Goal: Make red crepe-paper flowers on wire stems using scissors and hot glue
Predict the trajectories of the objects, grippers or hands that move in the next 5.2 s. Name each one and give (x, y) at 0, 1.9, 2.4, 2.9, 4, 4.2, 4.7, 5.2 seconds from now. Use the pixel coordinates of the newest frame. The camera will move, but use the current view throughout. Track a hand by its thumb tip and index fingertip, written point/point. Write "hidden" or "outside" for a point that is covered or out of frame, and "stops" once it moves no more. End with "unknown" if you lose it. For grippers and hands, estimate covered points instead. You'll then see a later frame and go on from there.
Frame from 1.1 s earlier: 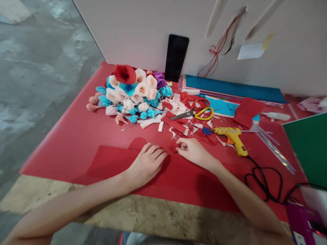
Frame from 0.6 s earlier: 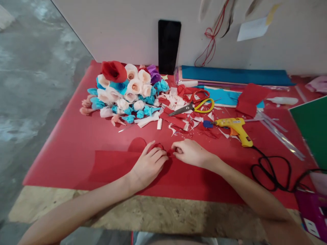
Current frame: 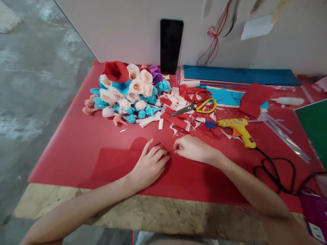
left hand: (164, 160)/(169, 157) (116, 131)/(117, 130) (107, 129)/(108, 129) (167, 159)/(167, 163) (169, 153)/(174, 152) (169, 155)/(174, 153) (171, 154)/(176, 151) (171, 151)/(173, 151)

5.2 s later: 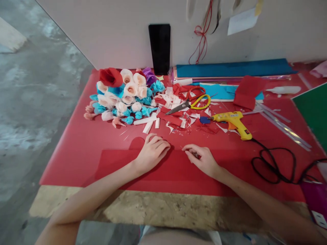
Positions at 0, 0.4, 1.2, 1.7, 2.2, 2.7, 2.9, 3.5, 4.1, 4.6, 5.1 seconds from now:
red crepe-paper petal: hidden (169, 147) (202, 127) (197, 128) (197, 123) (197, 124) (197, 124) (193, 131) stops
left hand: (168, 148)/(170, 148) (164, 142)/(165, 146) (198, 132)/(204, 121) (197, 130)/(207, 126) (195, 126)/(206, 130) (197, 131)/(210, 120) (197, 128)/(206, 123) (192, 125)/(195, 127) (193, 125)/(197, 126) (193, 126)/(198, 122) (189, 125)/(194, 120)
right hand: (183, 154)/(182, 150) (184, 152)/(182, 150) (215, 126)/(210, 126) (209, 128)/(209, 129) (210, 126)/(206, 124) (209, 124)/(205, 127) (207, 126)/(205, 129) (200, 130)/(199, 133) (201, 129)/(202, 132) (200, 128)/(201, 132) (201, 131)/(197, 131)

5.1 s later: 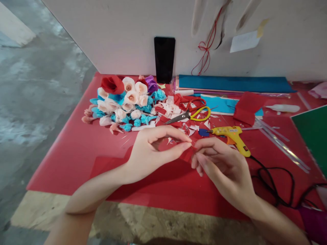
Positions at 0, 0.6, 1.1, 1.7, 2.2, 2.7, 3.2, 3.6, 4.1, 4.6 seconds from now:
red crepe-paper petal: (189, 154) (192, 147) (191, 146) (188, 145) (188, 145) (189, 148) (188, 149) (187, 149) (185, 148) (184, 152)
thin wire stem: hidden hidden hidden hidden hidden hidden hidden hidden (191, 145) (190, 152)
left hand: (187, 146)/(192, 144) (192, 147)/(195, 141) (190, 145)/(195, 143) (189, 146)/(193, 144) (189, 146)/(193, 142) (188, 143)/(191, 143) (188, 143)/(189, 142) (186, 143)/(188, 141) (186, 139)/(186, 140) (185, 144)/(185, 145)
right hand: (198, 153)/(194, 153) (198, 151)/(199, 154) (196, 150)/(196, 152) (195, 150)/(198, 146) (196, 151)/(198, 151) (193, 152)/(196, 149) (193, 153)/(193, 152) (193, 154)/(192, 151) (195, 153)/(193, 145) (193, 161)/(190, 162)

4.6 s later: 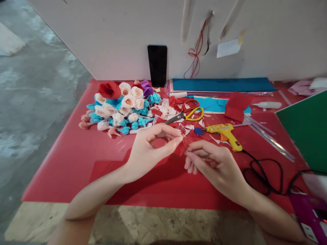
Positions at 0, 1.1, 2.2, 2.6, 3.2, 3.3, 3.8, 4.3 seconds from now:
yellow hot glue gun: (226, 132) (226, 132) (226, 132) (231, 129) (235, 127) (243, 128) (225, 123) (227, 124)
red crepe-paper petal: (180, 147) (183, 147) (177, 142) (177, 144) (176, 147) (176, 145) (177, 137) hidden
thin wire stem: (186, 147) (188, 148) (191, 162) (192, 163) (188, 166) (189, 167) (190, 157) hidden
small blue cap: (199, 131) (199, 131) (199, 131) (199, 131) (204, 120) (209, 121) (191, 123) (206, 123)
left hand: (180, 139)/(180, 140) (182, 142)/(184, 144) (179, 135)/(177, 138) (178, 135)/(176, 139) (177, 138)/(175, 141) (177, 135)/(174, 140) (178, 130)/(175, 131) (200, 110)/(196, 113)
right hand: (189, 155)/(186, 156) (190, 155)/(187, 159) (214, 136)/(209, 137) unknown

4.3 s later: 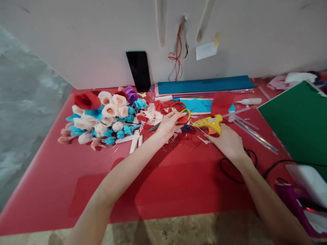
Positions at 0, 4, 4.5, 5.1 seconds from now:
small blue cap: (185, 128) (179, 130) stops
left hand: (184, 113)/(180, 117) (170, 153)/(162, 157) (169, 149)/(162, 153) (172, 151)/(167, 153)

